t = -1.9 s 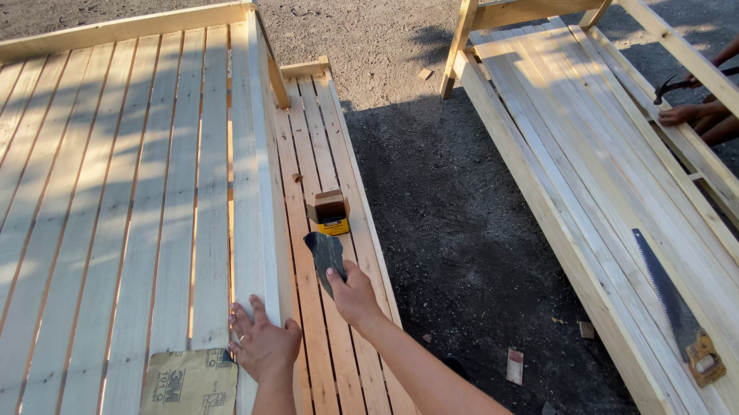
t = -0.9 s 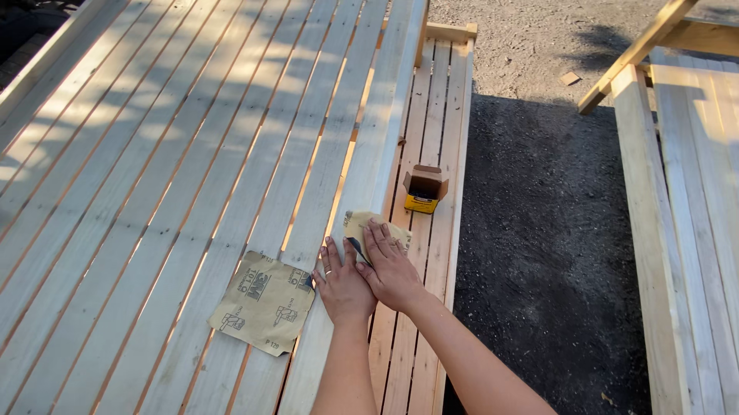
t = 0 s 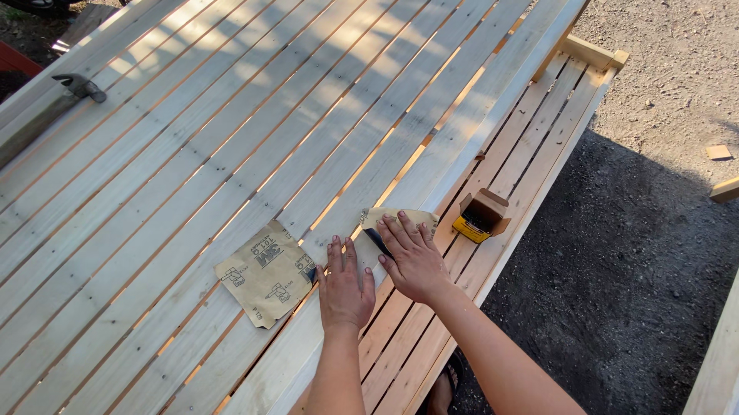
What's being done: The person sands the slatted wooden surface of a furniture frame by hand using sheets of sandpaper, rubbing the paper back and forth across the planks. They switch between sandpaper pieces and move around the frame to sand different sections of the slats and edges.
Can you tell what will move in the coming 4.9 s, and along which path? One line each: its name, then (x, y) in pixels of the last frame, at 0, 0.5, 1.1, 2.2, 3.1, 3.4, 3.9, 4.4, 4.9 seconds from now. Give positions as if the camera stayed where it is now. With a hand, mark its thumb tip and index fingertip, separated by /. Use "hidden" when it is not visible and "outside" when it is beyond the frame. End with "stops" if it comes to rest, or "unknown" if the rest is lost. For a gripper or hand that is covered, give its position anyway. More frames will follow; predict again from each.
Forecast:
small folded sandpaper piece: (398, 229) (430, 199) (404, 220) (386, 153) (332, 193) (325, 198) (313, 91) (260, 222) (294, 204)
left hand: (368, 270)/(346, 238) (362, 272)/(347, 243) (344, 265)/(327, 232) (308, 281)/(278, 267) (310, 261)/(273, 255) (303, 259)/(262, 254) (302, 233)/(262, 250) (286, 253)/(257, 278) (289, 259)/(253, 286)
right hand: (380, 256)/(381, 219) (405, 217)/(412, 183) (387, 239)/(390, 212) (382, 179)/(365, 158) (334, 215)/(312, 199) (319, 225)/(295, 205) (332, 118)/(312, 102) (285, 246)/(253, 243) (315, 222)/(280, 224)

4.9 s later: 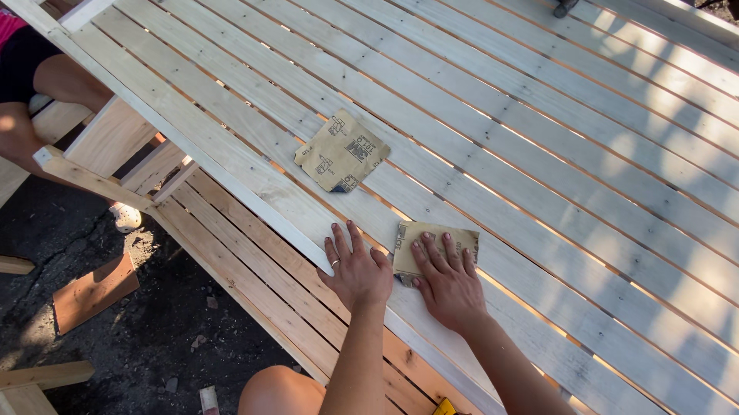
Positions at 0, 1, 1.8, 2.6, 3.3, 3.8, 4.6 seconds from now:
small folded sandpaper piece: (435, 252) (420, 216) (429, 226) (421, 187) (463, 212) (470, 211) (468, 222)
left hand: (373, 251)/(348, 218) (340, 241)/(284, 246) (355, 242)/(313, 222) (355, 245)/(322, 230) (355, 244)/(324, 232) (359, 239)/(328, 229) (356, 234)/(327, 227)
right hand: (415, 276)/(413, 238) (394, 230)/(395, 195) (402, 238)/(404, 202) (395, 197)/(392, 167) (432, 225)/(428, 199) (439, 222)/(456, 190) (447, 236)/(455, 222)

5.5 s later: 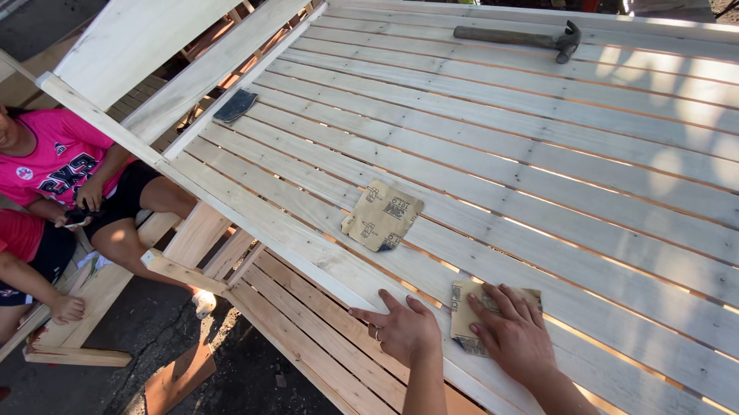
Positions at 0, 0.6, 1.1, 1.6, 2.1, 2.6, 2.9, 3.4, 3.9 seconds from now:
small folded sandpaper piece: (494, 316) (489, 303) (487, 303) (489, 299) (482, 288) (451, 263) (490, 310) (472, 297) (424, 288)
left hand: (406, 298)/(375, 292) (404, 303)/(373, 296) (404, 304)/(373, 296) (404, 301)/(374, 293) (406, 302)/(374, 294) (406, 303)/(375, 295) (407, 303)/(376, 295) (398, 294)/(353, 289) (359, 298)/(344, 303)
right hand: (472, 325)/(466, 292) (471, 315)/(468, 278) (469, 311)/(462, 274) (466, 305)/(461, 271) (458, 291)/(453, 257) (429, 269)/(426, 237) (472, 322)/(461, 285) (454, 310)/(444, 273) (402, 304)/(392, 271)

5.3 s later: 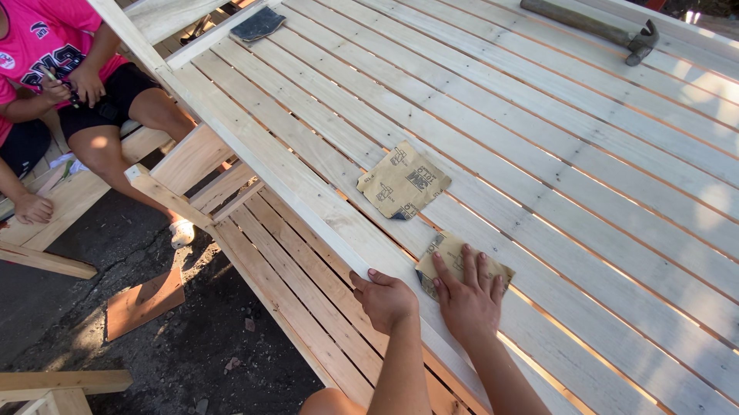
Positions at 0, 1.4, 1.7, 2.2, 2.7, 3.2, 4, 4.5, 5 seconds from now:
small folded sandpaper piece: (463, 269) (481, 301) (468, 279) (461, 274) (454, 274) (452, 276) (447, 266) (449, 279) (450, 282)
right hand: (434, 281)/(435, 256) (451, 318)/(448, 290) (438, 296)/(438, 269) (430, 276)/(444, 249) (425, 280)/(435, 245) (424, 283)/(433, 246) (416, 274)/(424, 238) (416, 288)/(422, 249) (417, 293)/(418, 253)

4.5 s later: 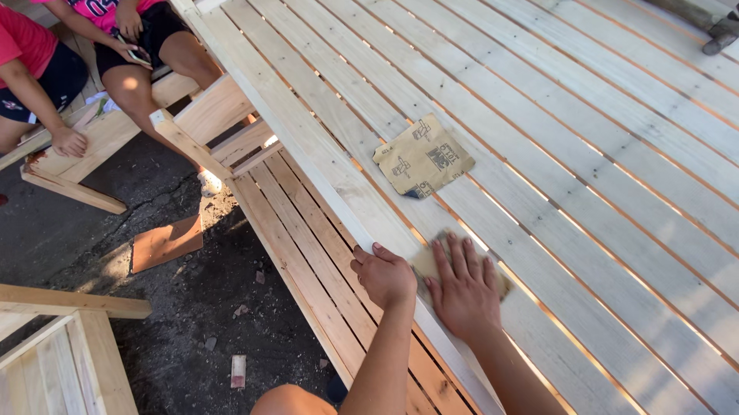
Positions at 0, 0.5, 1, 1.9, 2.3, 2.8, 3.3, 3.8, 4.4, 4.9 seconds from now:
small folded sandpaper piece: (460, 270) (460, 273) (417, 213) (417, 221) (443, 247) (419, 226) (401, 205) (364, 151) (420, 233) (353, 145)
large tan 3M sandpaper sheet: (423, 157) (423, 157) (414, 126) (411, 125) (411, 125) (411, 125) (411, 125) (411, 112) stops
left hand: (376, 244)/(359, 249) (376, 245)/(359, 250) (373, 242)/(359, 247) (379, 238)/(362, 245) (379, 240)/(363, 245) (381, 243)/(363, 248) (375, 248)/(353, 239) (307, 150)/(284, 154) stops
right hand: (424, 274)/(436, 234) (423, 279)/(431, 238) (385, 215)/(391, 178) (378, 234)/(380, 201) (413, 264)/(403, 232) (380, 244)/(382, 211) (370, 220)/(368, 191) (331, 160)/(335, 134) (386, 250)/(389, 217) (324, 156)/(329, 129)

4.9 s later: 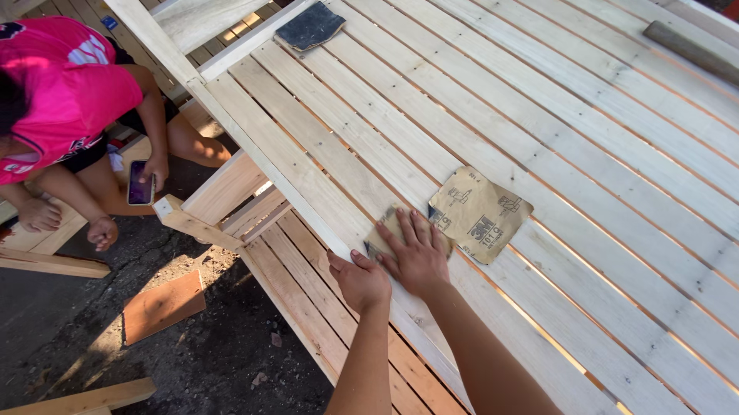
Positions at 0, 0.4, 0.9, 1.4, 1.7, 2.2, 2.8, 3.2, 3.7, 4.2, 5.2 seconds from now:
small folded sandpaper piece: (406, 236) (476, 314) (403, 241) (514, 363) (436, 256) (501, 332) (475, 268) (556, 341) (509, 278) (520, 307) (506, 248)
large tan 3M sandpaper sheet: (479, 213) (479, 213) (479, 213) (479, 213) (469, 187) (461, 160) stops
left hand: (352, 249)/(325, 249) (351, 248)/(324, 249) (351, 249)/(325, 248) (353, 250)/(326, 250) (353, 252)/(327, 253) (355, 252)/(330, 252) (350, 250)/(319, 250) (456, 259)/(436, 225) (452, 264)/(434, 231) (451, 263)/(433, 230) (448, 269)/(430, 236)
right hand: (374, 252)/(376, 217) (439, 332)/(438, 292) (367, 257)/(367, 223) (477, 380)/(474, 336) (406, 270)/(403, 237) (463, 346)/(461, 307) (441, 275)/(445, 240) (521, 333)/(545, 301) (474, 265)/(504, 232) (483, 317)/(484, 299) (477, 250)/(494, 218)

